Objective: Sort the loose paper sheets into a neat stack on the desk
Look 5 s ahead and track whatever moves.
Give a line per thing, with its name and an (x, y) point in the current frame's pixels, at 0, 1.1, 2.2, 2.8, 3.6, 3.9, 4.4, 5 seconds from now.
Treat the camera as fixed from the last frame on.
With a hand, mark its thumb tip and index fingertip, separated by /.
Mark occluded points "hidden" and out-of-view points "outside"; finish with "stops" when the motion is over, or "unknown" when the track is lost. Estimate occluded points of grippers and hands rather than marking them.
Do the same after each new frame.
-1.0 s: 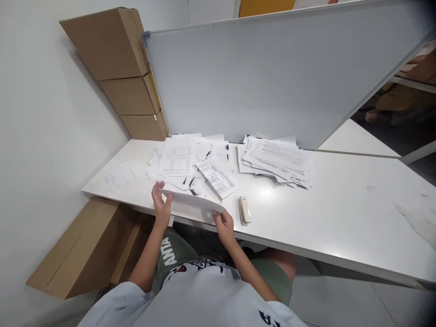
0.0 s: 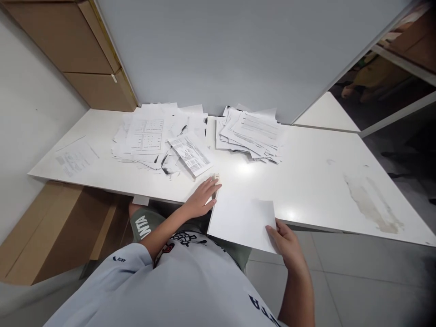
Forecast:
blank white paper sheets: (243, 221) (242, 219) (241, 217) (251, 134) (249, 138) stops
sheet with printed tables: (144, 134) (144, 134) (144, 134) (144, 134) (148, 140) (151, 147) (159, 160) (163, 161)
left hand: (216, 201)/(222, 186) (214, 201)/(225, 188) (210, 203)/(224, 191) (213, 207)/(224, 190) (168, 163)/(164, 150) (165, 163)/(165, 161) (165, 170)/(169, 168) (180, 181)/(183, 173)
right hand: (266, 225)/(263, 219) (266, 223)/(264, 219) (269, 215)/(270, 216) (273, 136)/(275, 138) (266, 188)/(268, 183) (205, 182)/(205, 173) (187, 182)/(185, 175) (194, 176)/(191, 173)

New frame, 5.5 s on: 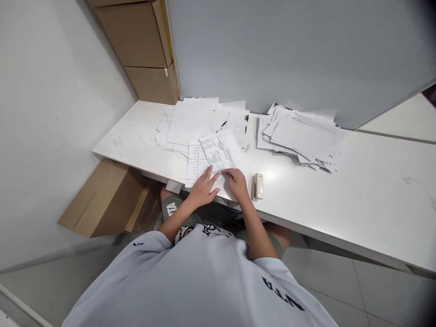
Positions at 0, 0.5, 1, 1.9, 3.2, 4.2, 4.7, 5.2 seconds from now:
printed invoice sheet: (221, 153) (217, 157) (207, 170) (215, 168) (271, 222) (291, 216) (325, 158) (307, 124)
left hand: (219, 189)/(220, 173) (196, 184)/(192, 173) (190, 187)/(183, 177) (191, 160)/(201, 159) (235, 193)/(239, 190) (262, 197)/(272, 188) (257, 194)/(266, 181) (241, 182)/(246, 171)
right hand: (230, 176)/(221, 172) (229, 174)/(224, 168) (217, 190)/(217, 183) (231, 170)/(246, 155) (296, 228)/(297, 222) (316, 224)/(322, 213) (353, 163)/(365, 151) (326, 165)/(339, 162)

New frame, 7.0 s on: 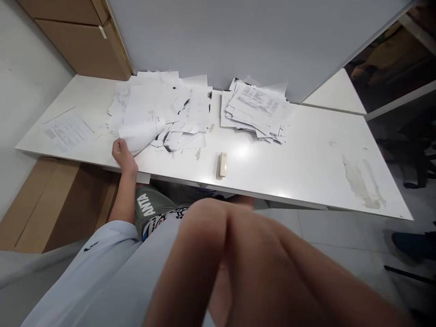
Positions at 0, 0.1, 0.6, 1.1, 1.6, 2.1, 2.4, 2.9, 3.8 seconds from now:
white sheets with small printed heading: (140, 133) (140, 130) (144, 129) (149, 150) (163, 142) (148, 140) (153, 141) (155, 146) (160, 149)
left hand: (117, 139)/(124, 145) (120, 140)/(125, 142) (121, 139)/(126, 141) (132, 134)/(130, 134) (137, 141)/(142, 140) (130, 141)/(106, 122) (137, 146)/(130, 146) (132, 152)/(132, 152) (136, 155)/(135, 155)

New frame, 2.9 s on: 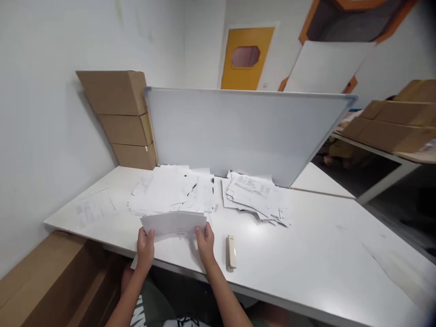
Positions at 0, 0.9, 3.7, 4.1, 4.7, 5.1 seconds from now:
white sheets with small printed heading: (174, 224) (180, 227) (280, 326) (273, 318) (267, 311) (270, 308)
right hand: (198, 225)/(196, 224) (204, 230)/(207, 225) outside outside/(306, 323) (298, 322)/(300, 319) (304, 322)/(306, 320)

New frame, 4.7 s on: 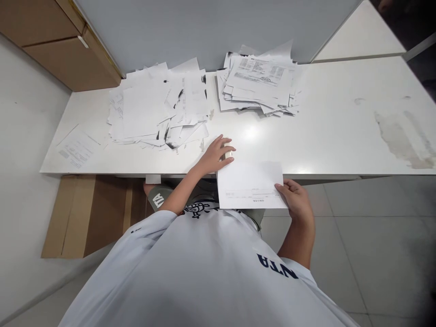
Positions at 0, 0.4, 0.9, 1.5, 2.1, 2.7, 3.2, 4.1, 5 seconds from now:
white sheets with small printed heading: (251, 184) (254, 182) (253, 177) (309, 105) (255, 78) stops
sheets with four printed grids: hidden hidden hidden hidden hidden (139, 108) (145, 113) (147, 115) (151, 144)
left hand: (234, 159)/(235, 153) (233, 156)/(234, 153) (228, 155)/(234, 155) (225, 154)/(230, 142) (224, 153)/(226, 140) (160, 131)/(148, 121) (166, 136)/(169, 129) (167, 131)/(166, 120) (125, 158)/(135, 149)
right hand: (274, 185)/(275, 183) (278, 184)/(279, 182) (278, 176)/(279, 175) (341, 108)/(345, 107) (286, 99)/(294, 94) (275, 160)/(277, 153) (275, 161)/(275, 155) (272, 162)/(273, 155) (258, 160)/(259, 151)

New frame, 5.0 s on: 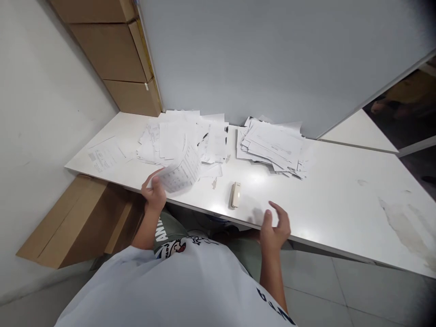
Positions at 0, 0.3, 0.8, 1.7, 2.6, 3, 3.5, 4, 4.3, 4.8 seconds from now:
sheets with four printed grids: (178, 171) (181, 197) (182, 190) (248, 233) (260, 233) (262, 229) (296, 151) (279, 146) stops
plain white paper sheet: (174, 139) (174, 139) (174, 139) (174, 139) (174, 139) (174, 139) (174, 139) (174, 139) (183, 144) (200, 152)
left hand: (156, 177)/(164, 171) (148, 192)/(157, 188) (158, 186)/(148, 177) (204, 197)/(205, 194) (226, 201)/(243, 200) (228, 203)/(243, 201) (227, 208)/(241, 200) (197, 175)/(203, 161) (186, 163)/(181, 152) (187, 168)/(195, 164)
right hand: (271, 212)/(272, 203) (200, 202)/(213, 178) (205, 194)/(206, 189) (272, 240)/(270, 232) (287, 236)/(283, 230) (288, 233)/(285, 225) (319, 155)/(321, 152) (312, 194)/(319, 189) (313, 204)/(320, 198) (312, 205)/(316, 200)

